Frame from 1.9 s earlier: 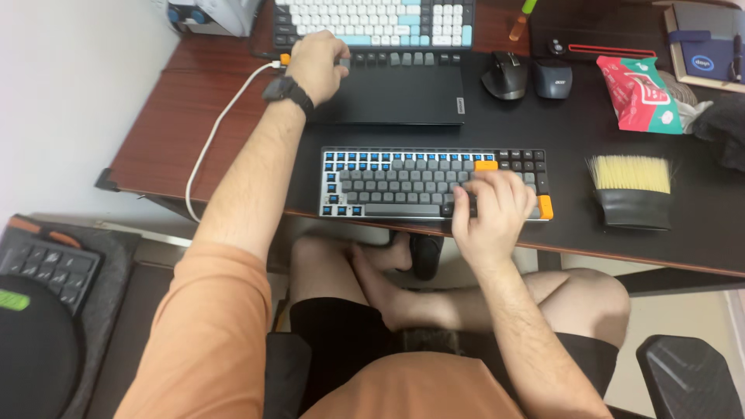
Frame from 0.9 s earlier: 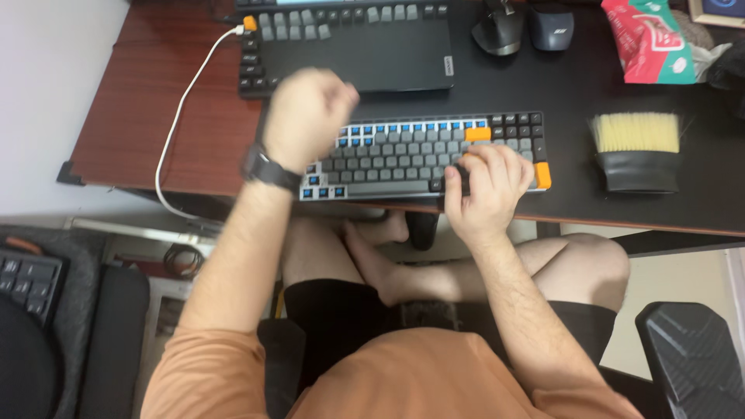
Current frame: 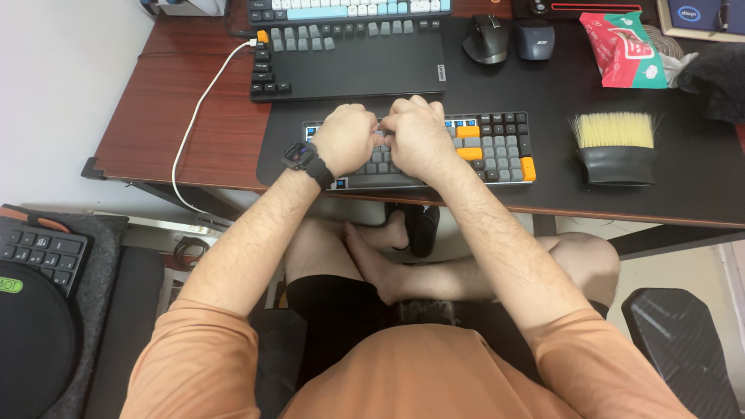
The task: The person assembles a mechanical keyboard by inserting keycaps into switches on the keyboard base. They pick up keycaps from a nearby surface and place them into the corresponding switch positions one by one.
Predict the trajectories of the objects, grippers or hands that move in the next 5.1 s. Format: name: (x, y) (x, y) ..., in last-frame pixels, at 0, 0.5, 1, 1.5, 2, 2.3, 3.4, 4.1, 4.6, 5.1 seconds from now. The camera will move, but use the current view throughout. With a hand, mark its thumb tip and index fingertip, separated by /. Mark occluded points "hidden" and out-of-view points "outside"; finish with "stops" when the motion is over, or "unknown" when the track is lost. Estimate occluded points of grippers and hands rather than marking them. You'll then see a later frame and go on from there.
gray keycap: (381, 133) (380, 131) (340, 44) stops
gray keycap: (385, 132) (385, 132) (385, 132) (385, 132) (385, 132) (385, 132) hidden (386, 130) (395, 105) (339, 26)
left hand: (385, 139)/(372, 137) (377, 136)/(373, 129) (343, 48)/(337, 47) (342, 49)/(337, 45) (340, 50)/(333, 38) (354, 103)/(348, 101) (392, 142)/(377, 140) (389, 142)/(382, 130) (401, 116)/(401, 97) (347, 39)/(344, 32)
right hand: (387, 139)/(383, 134) (384, 134)/(383, 130) (406, 130)/(413, 119) (406, 163)/(413, 154) (408, 162)/(413, 156) (410, 161)/(415, 156) (403, 140)/(395, 132) (398, 133)/(394, 125) (403, 105)/(399, 105) (416, 119)/(430, 96)

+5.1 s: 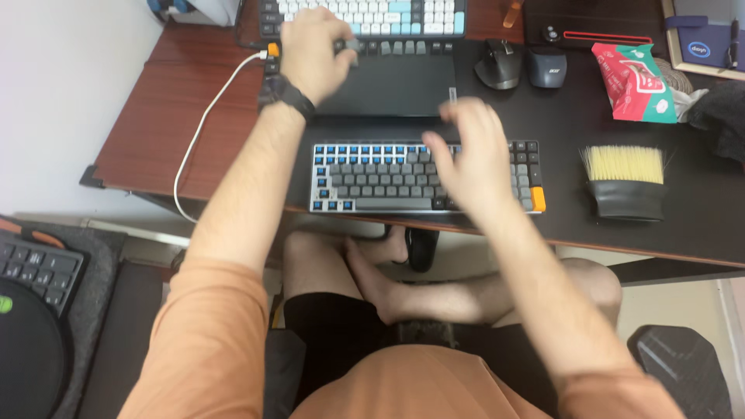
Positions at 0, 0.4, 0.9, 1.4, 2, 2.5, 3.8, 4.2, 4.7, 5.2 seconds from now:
gray keycap: (350, 45) (362, 57) (364, 60) stops
gray keycap: (412, 158) (412, 158) (412, 158) hidden hidden (417, 132) (382, 64) stops
gray keycap: (424, 158) (424, 158) (424, 158) (424, 158) (424, 158) (424, 158) (424, 158) (424, 158) (426, 148) (429, 137)
left hand: (358, 57)/(355, 50) (362, 66)/(359, 58) (368, 58)/(360, 48) (403, 157)/(405, 156) (409, 151)/(402, 159) (424, 143)/(424, 125) (401, 125)/(398, 130) (430, 166)/(411, 169) (425, 157)/(413, 165) (434, 150)/(429, 132)
right hand: (428, 145)/(444, 122) (432, 187)/(444, 171) (444, 184)/(449, 180) (412, 162)/(412, 155) (423, 161)/(412, 153) (419, 132)/(424, 129) (437, 163)/(438, 151) (428, 165)/(430, 156) (436, 165)/(429, 157) (433, 138)/(437, 135)

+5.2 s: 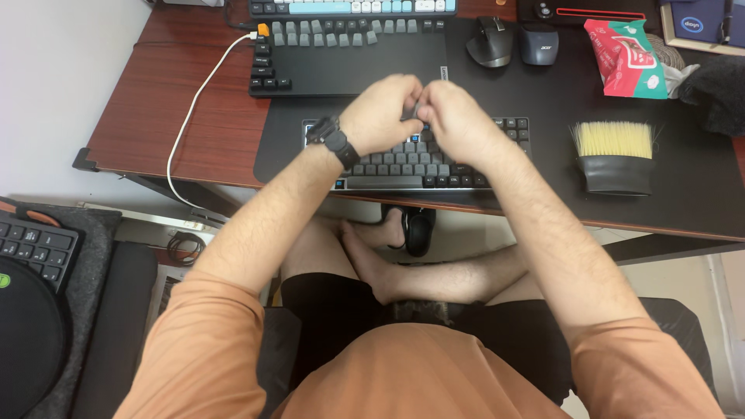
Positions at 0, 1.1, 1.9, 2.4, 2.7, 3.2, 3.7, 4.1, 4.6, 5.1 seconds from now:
gray keycap: (417, 109) (380, 36) stops
gray keycap: hidden (423, 133) hidden hidden hidden hidden (425, 90) (395, 31) (396, 34) (398, 39)
left hand: (422, 123)/(417, 104) (383, 48)/(377, 35) (411, 134)/(412, 139) (428, 137)/(413, 148) (428, 133)/(418, 141) (428, 129)/(415, 135) (424, 96)/(423, 85) (397, 37)/(392, 29) (402, 41)/(395, 22) (432, 141)/(422, 148)
right hand: (422, 111)/(425, 108) (439, 107)/(451, 99) (426, 142)/(424, 130) (434, 138)/(430, 134) (437, 144)/(427, 133) (439, 133)/(432, 123) (428, 89)/(433, 85) (432, 101)/(439, 94) (450, 120)/(451, 112) (436, 146)/(437, 134)

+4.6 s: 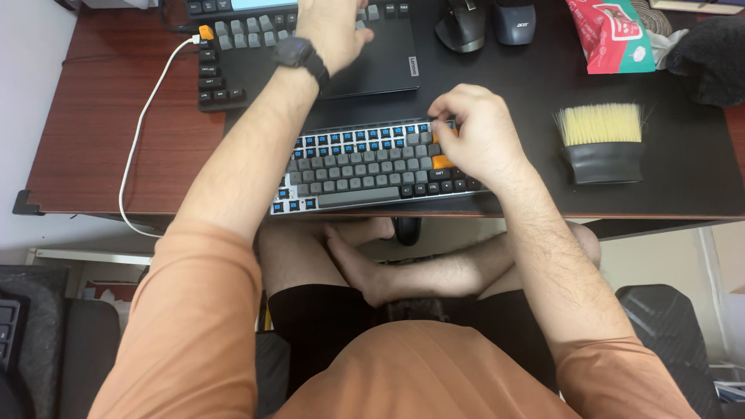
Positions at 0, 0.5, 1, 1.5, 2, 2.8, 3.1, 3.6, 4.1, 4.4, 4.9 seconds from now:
gray keycap: (412, 140) hidden hidden hidden hidden (415, 107) (363, 17) (374, 30) (379, 33) stops
left hand: (373, 33)/(363, 11) (415, 149)/(405, 156) (415, 132)/(412, 145) (425, 127)/(412, 146) (422, 122)/(412, 142) (418, 112)/(423, 88) (369, 26)/outside (373, 35)/(373, 7) (387, 29)/(378, 19) (414, 127)/(407, 149) (431, 132)/(427, 150)
right hand: (434, 125)/(434, 116) (420, 153)/(421, 140) (430, 150)/(423, 144) (434, 150)/(421, 140) (437, 150)/(422, 141) (417, 101)/(422, 95) (438, 102)/(450, 87) (439, 123)/(453, 106) (438, 142)/(436, 130) (431, 149)/(431, 136) (438, 149)/(439, 144)

